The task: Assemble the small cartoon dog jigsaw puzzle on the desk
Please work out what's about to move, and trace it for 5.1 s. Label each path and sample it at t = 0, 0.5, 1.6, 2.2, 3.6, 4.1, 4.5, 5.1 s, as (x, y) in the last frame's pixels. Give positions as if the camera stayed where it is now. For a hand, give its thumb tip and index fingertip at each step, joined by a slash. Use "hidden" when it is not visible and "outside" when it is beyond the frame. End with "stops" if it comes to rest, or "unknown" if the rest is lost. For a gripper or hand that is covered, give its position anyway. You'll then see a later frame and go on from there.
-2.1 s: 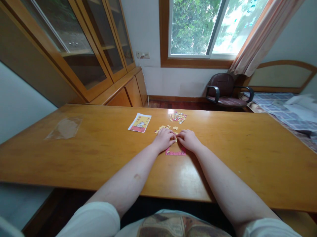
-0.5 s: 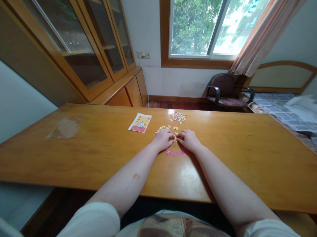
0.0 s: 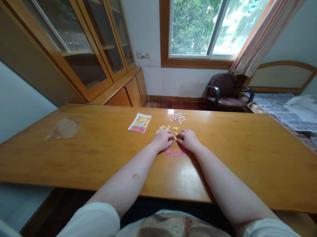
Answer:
left hand: (174, 140)/(174, 141) (171, 137)/(172, 137) (175, 137)/(177, 128) (164, 131)/(166, 131) (171, 135)/(172, 134) (170, 135)/(172, 134) (166, 132)/(167, 133) (167, 134)/(169, 135)
right hand: (176, 139)/(177, 138) (179, 139)/(179, 137) (188, 128)/(187, 129) (177, 135)/(175, 133) (177, 133)/(174, 132) (177, 132)/(175, 130) (174, 138)/(172, 135) (173, 138)/(172, 139)

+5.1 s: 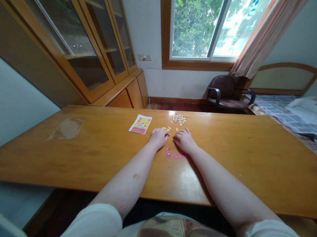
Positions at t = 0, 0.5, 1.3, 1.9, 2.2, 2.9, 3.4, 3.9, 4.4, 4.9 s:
yellow puzzle piece: hidden hidden hidden hidden hidden (189, 135) (188, 135) (188, 136) (186, 135) (180, 135)
left hand: (168, 136)/(169, 136) (168, 136)/(168, 137) (171, 139)/(170, 139) (167, 135)/(168, 136) (169, 136)/(171, 137) (163, 131)/(164, 130) (162, 131)/(164, 130) (163, 131)/(164, 130) (163, 131)/(164, 130) (172, 137)/(175, 131)
right hand: (173, 139)/(173, 140) (173, 139)/(174, 139) (174, 138)/(174, 139) (176, 136)/(175, 136) (189, 131)/(186, 130) (194, 133)/(191, 132) (191, 135)/(188, 135) (189, 137)/(189, 137) (188, 137)/(188, 136) (181, 135)/(182, 135)

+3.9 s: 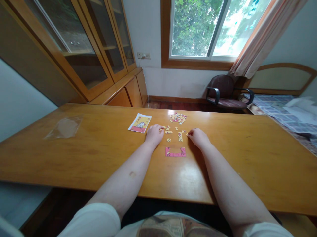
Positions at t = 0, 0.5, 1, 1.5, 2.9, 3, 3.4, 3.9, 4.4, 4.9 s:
yellow puzzle piece: (187, 135) (185, 134) (179, 134) (176, 135) stops
left hand: (162, 130)/(164, 129) (162, 130)/(164, 129) (172, 136)/(174, 131) (173, 136)/(174, 134) (171, 137)/(173, 135) stops
right hand: (188, 136)/(188, 136) (187, 136)/(187, 135) (181, 134)/(181, 134) (177, 134)/(179, 133) (177, 134)/(176, 134) (177, 135)/(175, 135) stops

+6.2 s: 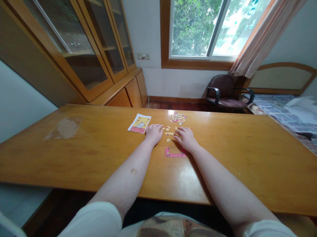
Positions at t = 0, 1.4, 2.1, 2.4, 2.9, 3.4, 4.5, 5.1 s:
yellow puzzle piece: hidden hidden hidden hidden (182, 131) (180, 132) (178, 133) (176, 133)
yellow puzzle piece: (163, 128) (169, 131) (173, 132) (173, 133) (168, 134) hidden hidden hidden
left hand: (162, 130)/(164, 127) (168, 133)/(170, 130) (172, 135)/(173, 132) (170, 134)/(173, 133) (166, 133)/(168, 132) (167, 136)/(169, 135) (174, 134)/(172, 135) (173, 134)/(171, 134)
right hand: (175, 136)/(174, 133) (176, 134)/(175, 133) (175, 136)/(174, 135) (175, 136)/(175, 136) (184, 131)/(181, 131) (182, 132)/(180, 132) (177, 134)/(176, 136) (176, 134)/(175, 132)

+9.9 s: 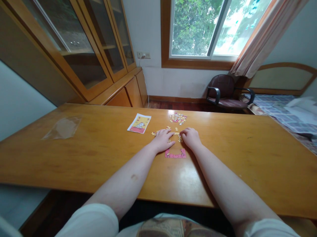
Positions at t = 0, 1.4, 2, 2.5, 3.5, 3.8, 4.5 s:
yellow puzzle piece: hidden hidden hidden (158, 132) (159, 132) (159, 132) (166, 134)
left hand: (175, 142)/(174, 134) (163, 134)/(168, 134) (164, 135)/(168, 134) (153, 129)/(158, 125) (159, 132)/(160, 131) (159, 132)/(159, 132) (167, 136)/(168, 135)
right hand: (183, 133)/(180, 135) (179, 134)/(178, 135) (179, 141)/(179, 135) (182, 133)/(182, 131) stops

